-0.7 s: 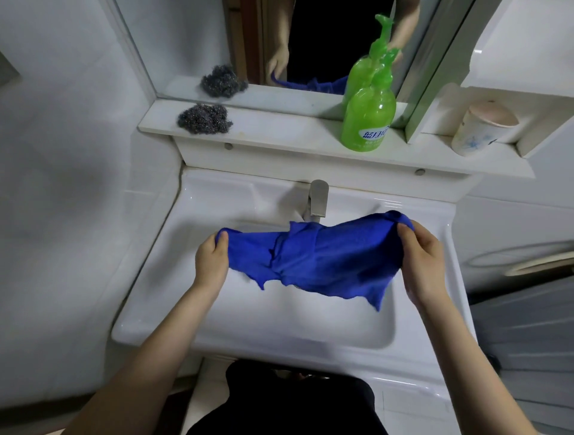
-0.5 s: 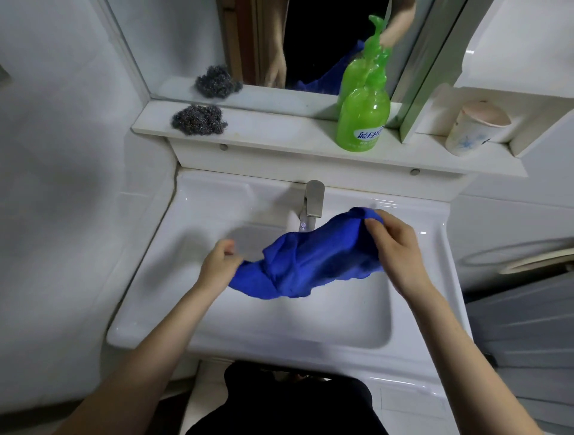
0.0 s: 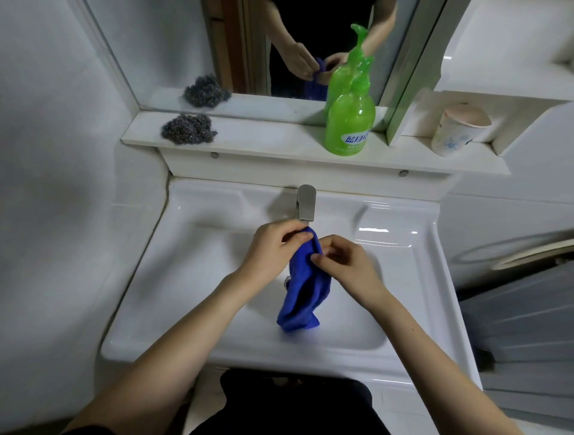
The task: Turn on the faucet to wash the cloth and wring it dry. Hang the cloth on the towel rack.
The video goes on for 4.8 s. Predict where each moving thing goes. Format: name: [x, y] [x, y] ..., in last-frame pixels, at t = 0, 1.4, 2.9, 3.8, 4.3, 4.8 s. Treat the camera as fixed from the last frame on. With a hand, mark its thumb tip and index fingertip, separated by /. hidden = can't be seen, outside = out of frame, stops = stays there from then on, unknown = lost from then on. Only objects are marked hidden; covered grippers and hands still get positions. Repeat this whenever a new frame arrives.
blue cloth: [305, 280] [286, 295] outside outside outside outside
left hand: [306, 233]/[308, 237] [232, 260]/[228, 280] outside [521, 405]/[540, 419] [533, 322]/[545, 328] outside
right hand: [315, 257]/[313, 258] [320, 283]/[322, 291] outside outside outside outside

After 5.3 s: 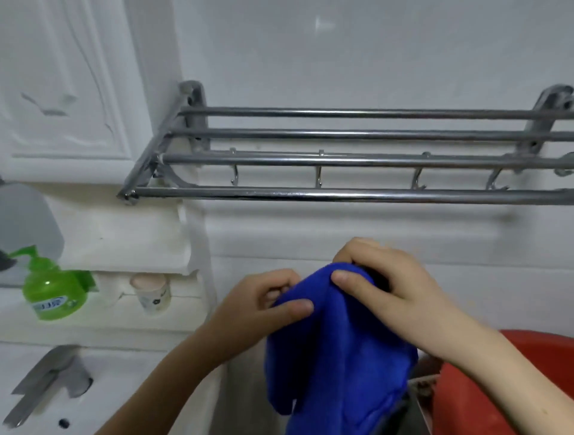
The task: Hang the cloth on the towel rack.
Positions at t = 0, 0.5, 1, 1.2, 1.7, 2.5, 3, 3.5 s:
blue cloth: [339, 354] [323, 267] [312, 264] [304, 272] [316, 262] [314, 238] [306, 264] [317, 267]
left hand: [317, 303]/[309, 312] [283, 143]/[267, 149] [278, 174]/[268, 175] [252, 197]/[259, 187] [247, 175]/[257, 164] [223, 138]/[229, 128] [225, 192]/[231, 181] [221, 178]/[229, 189]
right hand: [334, 268]/[338, 282] [358, 140]/[400, 133] [348, 167]/[363, 172] [370, 194]/[367, 193] [374, 184]/[364, 172] [398, 142]/[395, 139] [390, 195]/[385, 188] [391, 188]/[380, 191]

